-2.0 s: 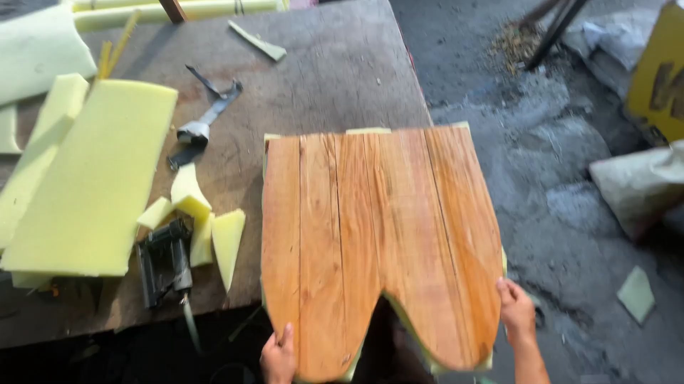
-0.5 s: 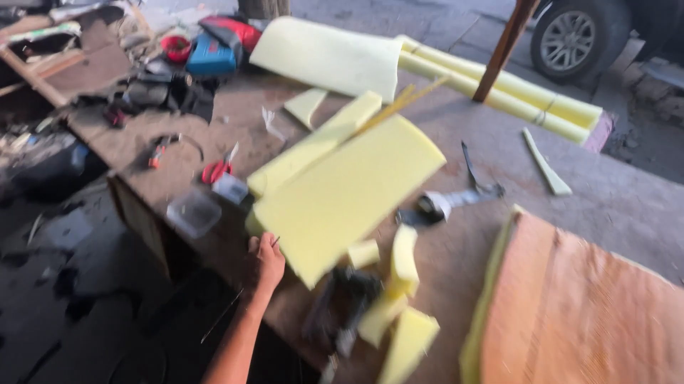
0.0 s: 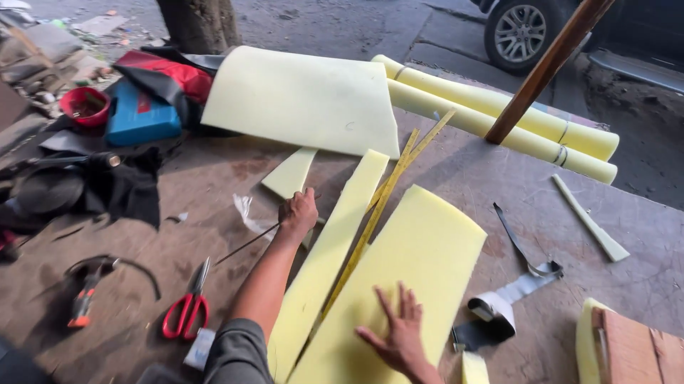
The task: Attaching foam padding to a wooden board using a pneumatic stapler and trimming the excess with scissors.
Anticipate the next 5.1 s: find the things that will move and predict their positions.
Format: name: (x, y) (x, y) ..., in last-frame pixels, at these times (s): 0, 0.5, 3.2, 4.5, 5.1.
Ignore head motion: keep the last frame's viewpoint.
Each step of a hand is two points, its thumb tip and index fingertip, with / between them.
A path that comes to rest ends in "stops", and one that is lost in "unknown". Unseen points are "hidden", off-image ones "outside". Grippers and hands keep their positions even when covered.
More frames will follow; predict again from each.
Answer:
large pale foam sheet: (299, 101) (284, 105) outside outside outside
thin hacksaw blade: (251, 243) (280, 192) hidden hidden hidden
left hand: (307, 205)/(309, 201) (320, 154)/(319, 144) outside outside outside
right hand: (362, 334)/(382, 293) (365, 328)/(387, 318) outside outside outside

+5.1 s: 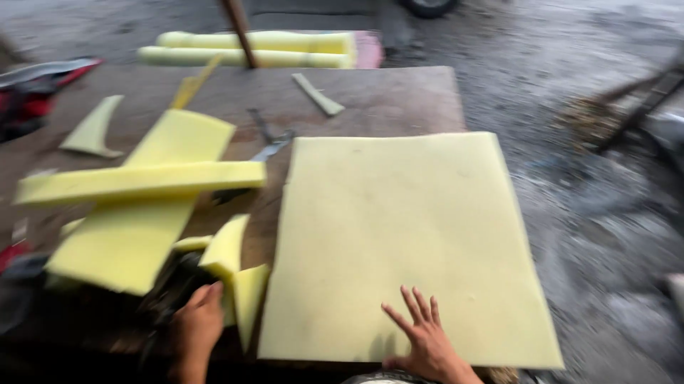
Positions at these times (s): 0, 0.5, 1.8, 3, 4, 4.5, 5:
large pale foam sheet: (401, 245) (401, 245) (401, 245) (401, 245) (401, 245) (401, 245) (388, 227)
thin hacksaw blade: hidden (260, 252) (501, 258) (473, 255) (343, 255) (182, 275) (283, 184)
left hand: (215, 286)/(218, 296) (257, 313)/(268, 290) (454, 256)/(458, 253) (443, 257)/(446, 256) (290, 252)/(296, 259) (157, 275)/(167, 271) (291, 229)/(270, 224)
right hand: (384, 362)/(387, 304) (356, 364)/(329, 329) (490, 280)/(505, 260) (493, 272)/(489, 246) (497, 267)/(490, 237) (494, 271)/(489, 239) (464, 248)/(500, 236)

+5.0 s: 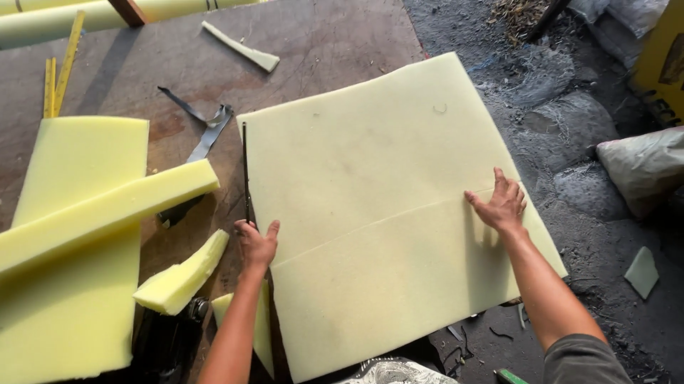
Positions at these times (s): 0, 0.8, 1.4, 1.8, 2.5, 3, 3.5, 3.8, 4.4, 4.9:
large pale foam sheet: (385, 192) (107, 153) (175, 177) stops
wide rectangular foam strip: hidden (411, 275) (414, 271) (426, 157) (370, 208) (379, 218) (421, 250) (416, 257) (408, 264) (429, 253)
thin hacksaw blade: (246, 174) outside (257, 241) (73, 253) (141, 273) (173, 283) (215, 292) (218, 297) (211, 229) (219, 227)
left hand: (275, 223)/(247, 224) (39, 215)/outside (288, 299)/(265, 301) (217, 253)/(189, 263) (272, 298)/(254, 315) (274, 299)/(253, 312) (299, 320)/(277, 333) (293, 325)/(271, 338) (287, 268)/(262, 274) (294, 268)/(272, 273)
right hand: (466, 190)/(498, 167) (504, 211)/(540, 192) (548, 263)/(553, 257) (608, 173)/(629, 168) (521, 179)/(534, 175) (504, 170)/(512, 168) (555, 245)/(560, 241) (554, 242)/(563, 234) (513, 179)/(521, 172) (387, 329)/(366, 297)

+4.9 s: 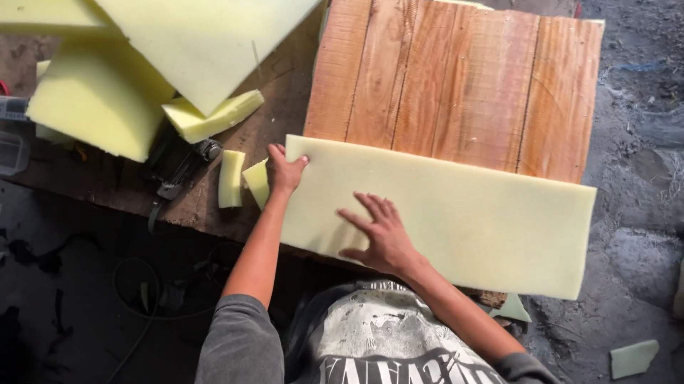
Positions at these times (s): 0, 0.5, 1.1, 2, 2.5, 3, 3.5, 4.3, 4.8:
thin hacksaw blade: (260, 85) (266, 98) stops
pneumatic stapler: (182, 162) (194, 155) (181, 203) (332, 271) (335, 302) (430, 324) (477, 300) (510, 302) (581, 201)
left hand: (306, 158)/(285, 152) (207, 166)/(175, 140) (191, 219)/(188, 220) (343, 293)/(343, 297) (349, 331)/(339, 346) (438, 351)/(434, 347) (505, 336)/(514, 354) (547, 332)/(554, 348) (618, 223)/(613, 220)
right hand: (354, 249)/(352, 214) (336, 263)/(327, 222) (341, 257)/(330, 222) (371, 230)/(345, 205) (474, 291)/(455, 253) (491, 291)/(478, 262) (511, 271)/(495, 246) (577, 201)/(576, 203) (566, 202)/(564, 204)

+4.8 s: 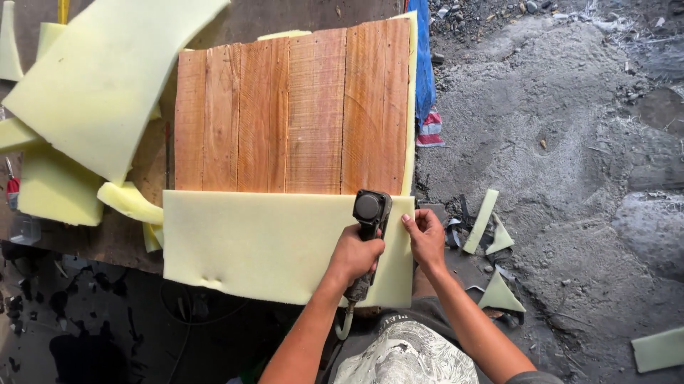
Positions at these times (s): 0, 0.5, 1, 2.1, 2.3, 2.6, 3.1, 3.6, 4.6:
pneumatic stapler: (369, 226) (292, 252) (282, 222) (209, 216) (166, 225) (154, 224) (135, 213) (132, 213) (139, 216)
left hand: (382, 250)/(380, 247) (308, 269)/(313, 256) (293, 238)/(299, 229) (218, 230)/(222, 231) (177, 241)/(189, 235) (162, 235)/(171, 229) (142, 226)/(152, 222) (139, 223)/(144, 221) (137, 236)/(140, 234)
right hand: (404, 216)/(409, 216) (354, 202)/(359, 180) (330, 197)/(334, 194) (261, 193)/(260, 180) (223, 199)/(221, 182) (210, 193)/(211, 192) (187, 196)/(184, 179) (184, 195)/(177, 183) (189, 265)/(188, 250)

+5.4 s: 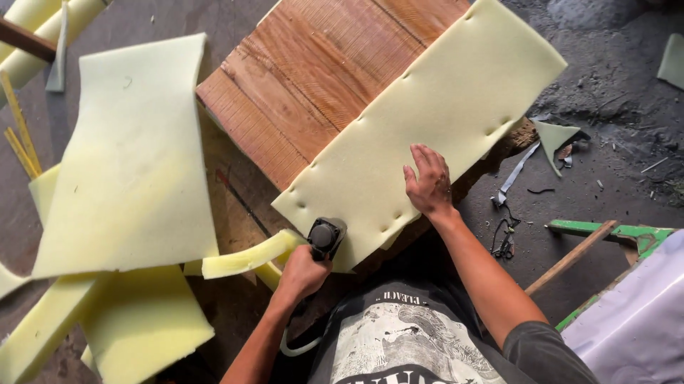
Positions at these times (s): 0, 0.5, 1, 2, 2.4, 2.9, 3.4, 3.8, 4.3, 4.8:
wide rectangular foam strip: (422, 133) (422, 133) (422, 133) (422, 133) (422, 133) (422, 133) (396, 137) (392, 157) (383, 161) (392, 151)
pneumatic stapler: (324, 241) (365, 153) (375, 147) (398, 140) (422, 115) (457, 126) (485, 76) (498, 21) (516, 55) (528, 71)
left hand: (331, 263)/(327, 273) (361, 183)/(352, 188) (368, 173)/(360, 176) (411, 158)/(409, 162) (430, 131)/(434, 138) (467, 143)/(465, 152) (486, 98)/(476, 104) (490, 44)/(479, 51) (510, 66)/(497, 75) (515, 84)/(509, 87)
right hand: (406, 167)/(411, 147) (408, 167)/(401, 151) (411, 170)/(408, 153) (429, 178)/(423, 151) (463, 186)/(447, 163) (492, 184)/(482, 181) (495, 58)/(504, 68) (481, 73)/(480, 94) (474, 78)/(473, 95) (494, 61)/(490, 81)

